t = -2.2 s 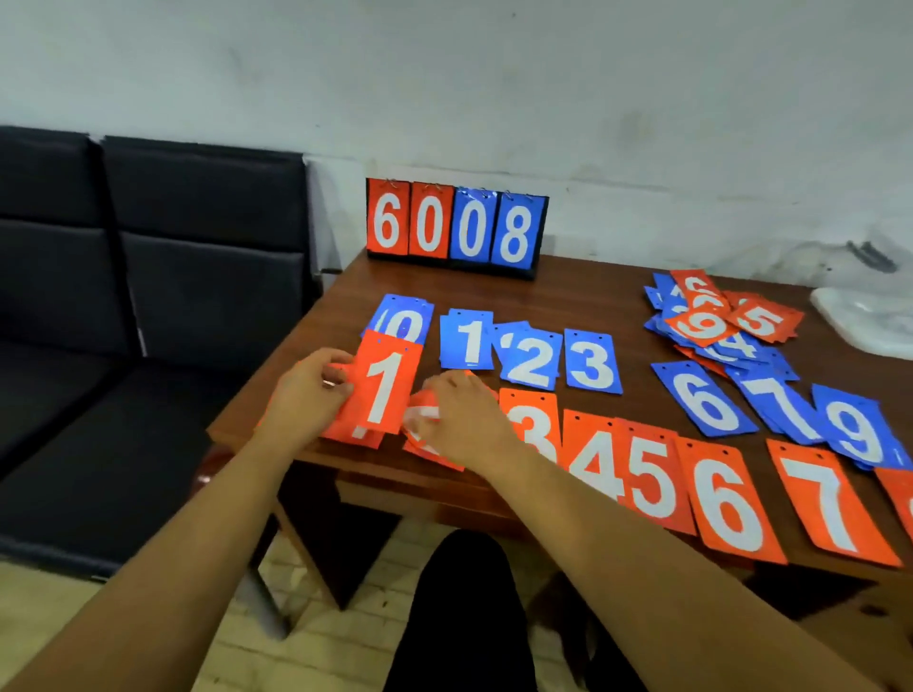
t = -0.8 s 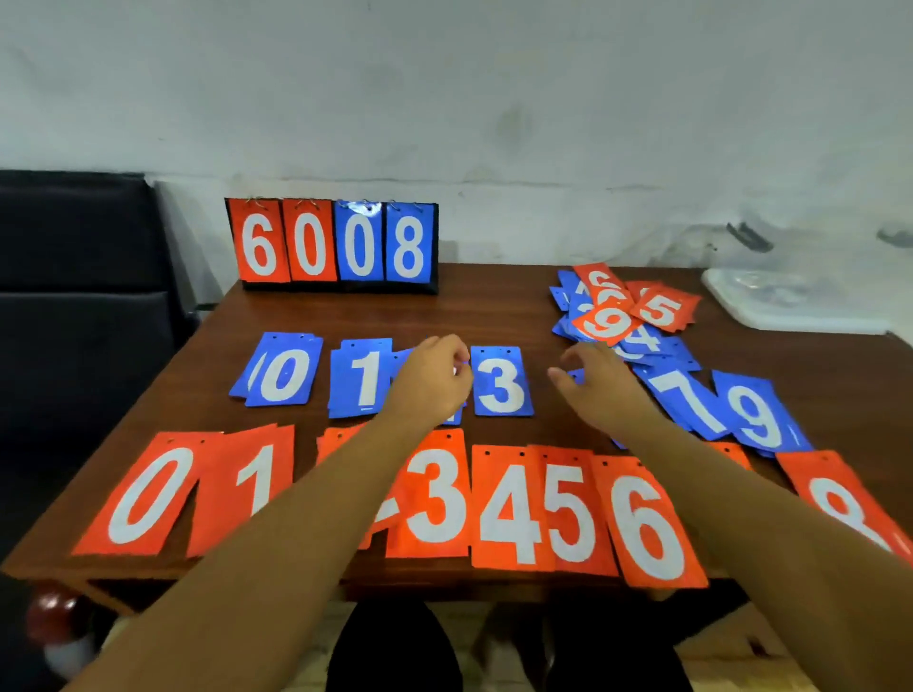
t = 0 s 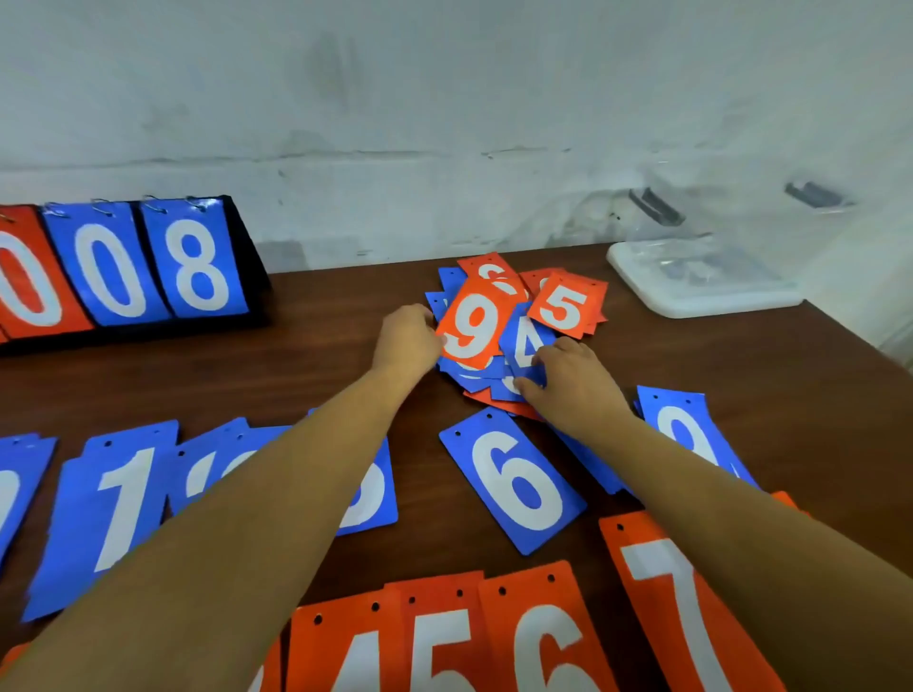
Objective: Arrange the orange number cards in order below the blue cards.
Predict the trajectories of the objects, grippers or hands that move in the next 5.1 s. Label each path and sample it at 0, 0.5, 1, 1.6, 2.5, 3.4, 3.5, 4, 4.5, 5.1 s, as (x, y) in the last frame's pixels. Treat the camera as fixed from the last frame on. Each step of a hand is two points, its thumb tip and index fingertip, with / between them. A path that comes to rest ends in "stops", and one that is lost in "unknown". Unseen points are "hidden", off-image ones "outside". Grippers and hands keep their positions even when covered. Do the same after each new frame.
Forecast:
orange 9 card: (475, 322) (400, 307) (371, 348) (356, 471) (358, 486) (813, 552) (848, 543) (857, 536) hidden hidden
blue 4 card: (528, 347) (504, 353) (450, 339) (435, 455) (441, 484) stops
orange 6 card: (490, 323) (490, 323) (490, 323) (490, 323) (490, 323) (490, 323) (490, 323) (490, 323) (490, 323) (509, 328)
stack of blue 7 cards: (592, 459) (592, 459) (592, 459) (592, 459) (592, 459) (592, 459) (592, 459) (592, 459) (623, 452) (621, 455)
left hand: (437, 335)/(427, 324) (375, 342)/(378, 348) (353, 385)/(353, 367) (349, 469)/(327, 480) (341, 492)/(324, 491) (701, 650)/(691, 606) (759, 655)/(751, 599) (799, 634)/(792, 580) (638, 474)/(620, 431) (544, 393)/(537, 367)
right hand: (513, 378)/(534, 365) (515, 359)/(547, 338) (460, 358)/(457, 353) (460, 461)/(477, 452) (415, 431)/(412, 444) (851, 519)/(842, 502) (880, 517)/(876, 503) (882, 515)/(892, 511) (721, 432)/(742, 423) (624, 369)/(634, 354)

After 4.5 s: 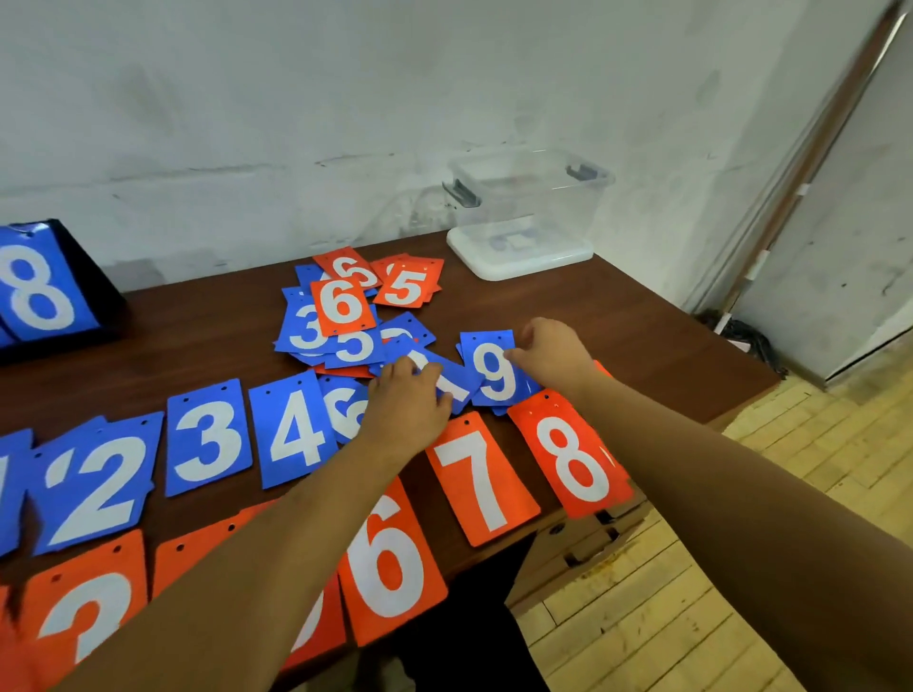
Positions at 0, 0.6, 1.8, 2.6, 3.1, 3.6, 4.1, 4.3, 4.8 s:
orange 6 card: (342, 305) (344, 303) (271, 272) (179, 467) (120, 533) (341, 489) (382, 526) (390, 522) (384, 517)
orange 5 card: (407, 285) (407, 285) (301, 263) (243, 515) (294, 557) (313, 554) stops
left hand: (447, 390)/(438, 364) (374, 345)/(369, 327) (254, 294)/(266, 283) (171, 516)/(170, 488) (91, 544)/(72, 529) (239, 547)/(245, 536) (251, 575)/(253, 543) (245, 580)/(239, 538) (239, 577)/(241, 525)
right hand: (508, 350)/(526, 342) (440, 319)/(450, 307) (341, 297)/(338, 287) (271, 480)/(279, 475) (307, 527)/(336, 498) (361, 471)/(370, 456) (390, 497)/(417, 452) (268, 576)/(295, 513) (311, 538)/(321, 488)

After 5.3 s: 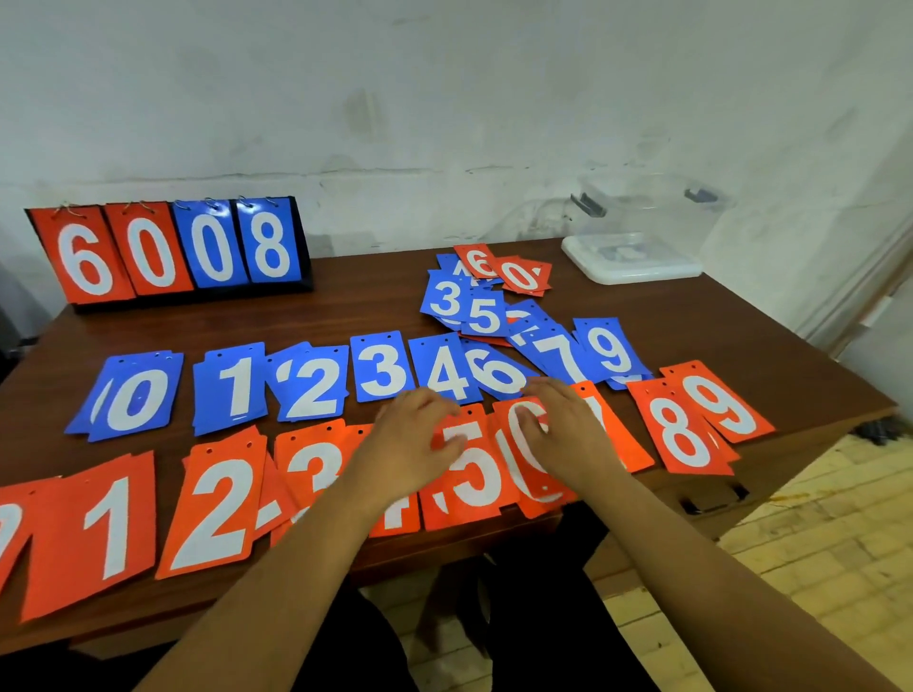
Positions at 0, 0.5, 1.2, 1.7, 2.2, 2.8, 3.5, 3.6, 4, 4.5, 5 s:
blue 3 card: (445, 297) (449, 290) (421, 265) (405, 285) (359, 307) (395, 300) (379, 303) (376, 306) (395, 320) (300, 332) (381, 367)
blue 5 card: (484, 312) (485, 311) (479, 288) (436, 319) (395, 336) (426, 330) (418, 328) (416, 330) (437, 348) (489, 329) (481, 340)
blue 6 card: (498, 371) (498, 371) (498, 371) (497, 366) (495, 362) (514, 361) (528, 343) (535, 350) (535, 350) hidden hidden
stack of blue 7 cards: (559, 355) (559, 355) (559, 355) (559, 355) (567, 348) (585, 330) (596, 337) stops
left hand: (465, 434)/(463, 405) (439, 309)/(420, 303) (407, 284)/(406, 280) (412, 320)/(414, 313) (375, 338)/(366, 327) (405, 329)/(401, 320) (397, 330)/(388, 322) (393, 333)/(384, 325) (415, 352)/(398, 341) (290, 341)/(277, 336) (375, 370)/(348, 345)
right hand: (517, 408)/(520, 385) (479, 338)/(493, 311) (499, 290)/(497, 287) (448, 361)/(434, 338) (510, 352)/(507, 331) (537, 335)/(545, 313) (480, 367)/(476, 347) (464, 382)/(461, 361) (438, 331)/(446, 327) (497, 322)/(505, 317) (487, 328)/(498, 320)

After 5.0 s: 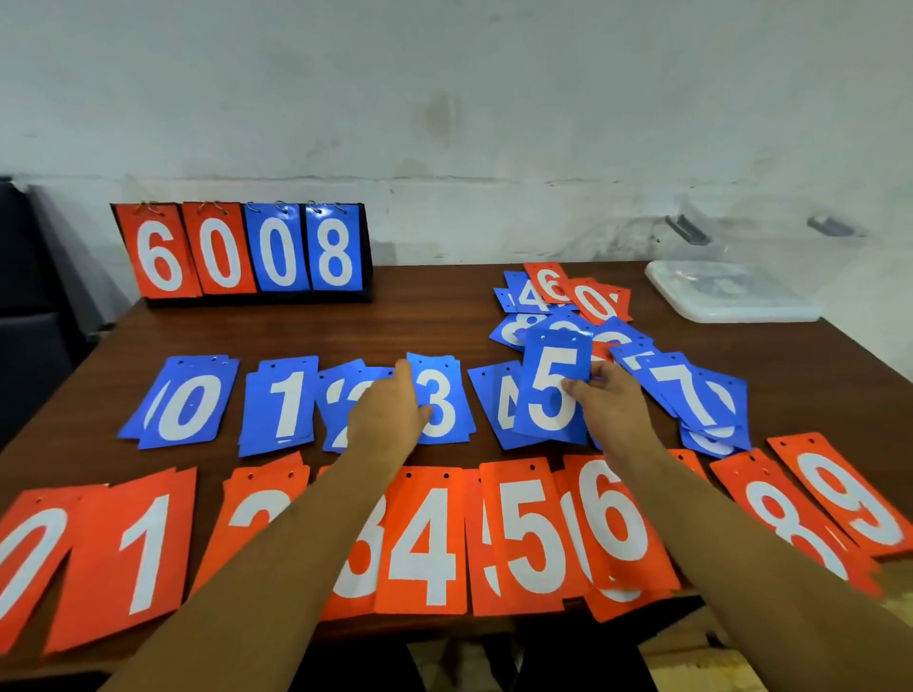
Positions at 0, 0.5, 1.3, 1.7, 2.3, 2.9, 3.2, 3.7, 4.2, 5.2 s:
blue 4 card: (504, 404) (512, 403) (497, 389) (502, 381) (520, 397) stops
blue 5 card: (552, 385) (610, 387) (575, 420) (581, 410) (582, 402) stops
blue 6 card: hidden hidden (609, 388) (637, 387) hidden hidden hidden hidden (643, 400) (643, 400)
blue 8 card: (564, 332) (564, 332) (564, 332) (564, 332) (581, 323) (524, 290) (483, 303) (459, 306) (468, 307) (704, 351)
blue 8 card: (515, 331) (515, 331) (515, 331) (515, 331) (515, 331) (515, 331) (518, 335) (509, 331) (486, 319) (714, 365)
left hand: (429, 405)/(403, 372) (530, 416)/(528, 386) (564, 423)/(562, 394) (570, 414)/(569, 389) (530, 345)/(530, 330) (497, 302)/(501, 304) (461, 322)/(460, 319) (443, 328)/(441, 325) (456, 311)/(472, 309) (657, 383)/(650, 395)
right hand: (561, 373)/(573, 364) (628, 372)/(628, 382) (613, 399)/(609, 389) (633, 394)/(626, 383) (570, 352)/(573, 328) (549, 329)/(546, 293) (524, 341)/(522, 333) (510, 340)/(510, 324) (493, 358)/(484, 332) (733, 377)/(731, 375)

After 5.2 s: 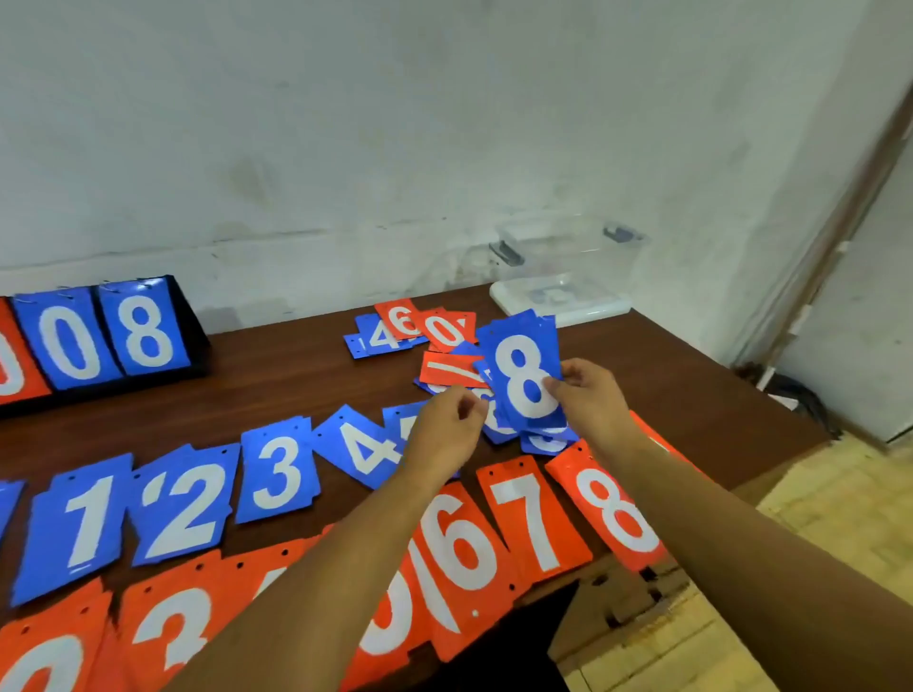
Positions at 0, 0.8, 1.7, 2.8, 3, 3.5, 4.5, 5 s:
stack of blue 7 cards: hidden (540, 391) (559, 340) (490, 371) (487, 370) (513, 363) (559, 364) (577, 374)
blue 8 card: (516, 364) (620, 378) (620, 378) (620, 378) (620, 378) (616, 378) (609, 377) (617, 379)
blue 8 card: (524, 375) (610, 367) (610, 367) (610, 367) (610, 367) (610, 367) (619, 368) (617, 374)
stack of blue 9 cards: (548, 438) (548, 438) (548, 438) (550, 412) (546, 403) (583, 368) (681, 384) (681, 384)
left hand: (485, 401)/(482, 413) (535, 408)/(516, 372) (510, 404)/(500, 394) (472, 383)/(465, 377) (470, 382)/(463, 377) (490, 375)/(487, 371) (531, 376)/(527, 370) (531, 383)/(526, 381)
right hand: (546, 381)/(546, 380) (559, 371)/(576, 373) (567, 353)/(568, 346) (537, 414)/(569, 401) (545, 402)/(561, 395) (589, 353)/(592, 348) (605, 376)/(617, 369) (580, 366)/(588, 367)

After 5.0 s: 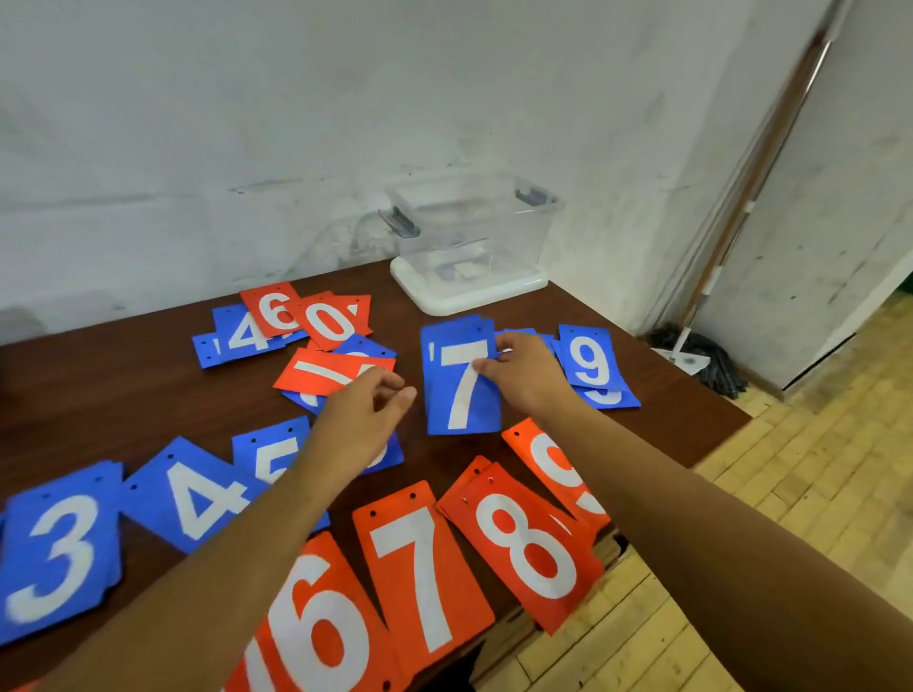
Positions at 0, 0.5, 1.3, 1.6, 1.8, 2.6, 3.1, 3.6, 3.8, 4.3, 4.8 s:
stack of blue 7 cards: (462, 377) (446, 417) (434, 416) stops
orange 7 card: (328, 372) (328, 372) (344, 387) (317, 336) (274, 349) (206, 372) (174, 405) (201, 373) (199, 369) (111, 401) outside
blue 6 card: (357, 354) (357, 354) (357, 354) (357, 354) (357, 354) (311, 318) (360, 456) stops
orange 0 card: (328, 321) (328, 321) (328, 321) (328, 321) (328, 321) (328, 321) (328, 321) (325, 317) (330, 319) (203, 347) (31, 612)
left hand: (410, 389)/(406, 385) (376, 454)/(374, 427) (327, 406)/(315, 370) (312, 363)/(275, 319) (266, 342)/(265, 333) (192, 363)/(189, 365) (150, 397)/(156, 397) (178, 369)/(182, 367) (176, 366)/(180, 365) (95, 410)/(101, 401) outside
right hand: (474, 359)/(485, 358) (457, 389)/(457, 362) (366, 385)/(403, 364) (358, 328)/(350, 316) (308, 298)/(306, 304) (351, 298)/(350, 289) (358, 407)/(360, 391) (324, 325)/(372, 305) (348, 329)/(369, 314) (247, 377)/(240, 384) (32, 636)/(59, 607)

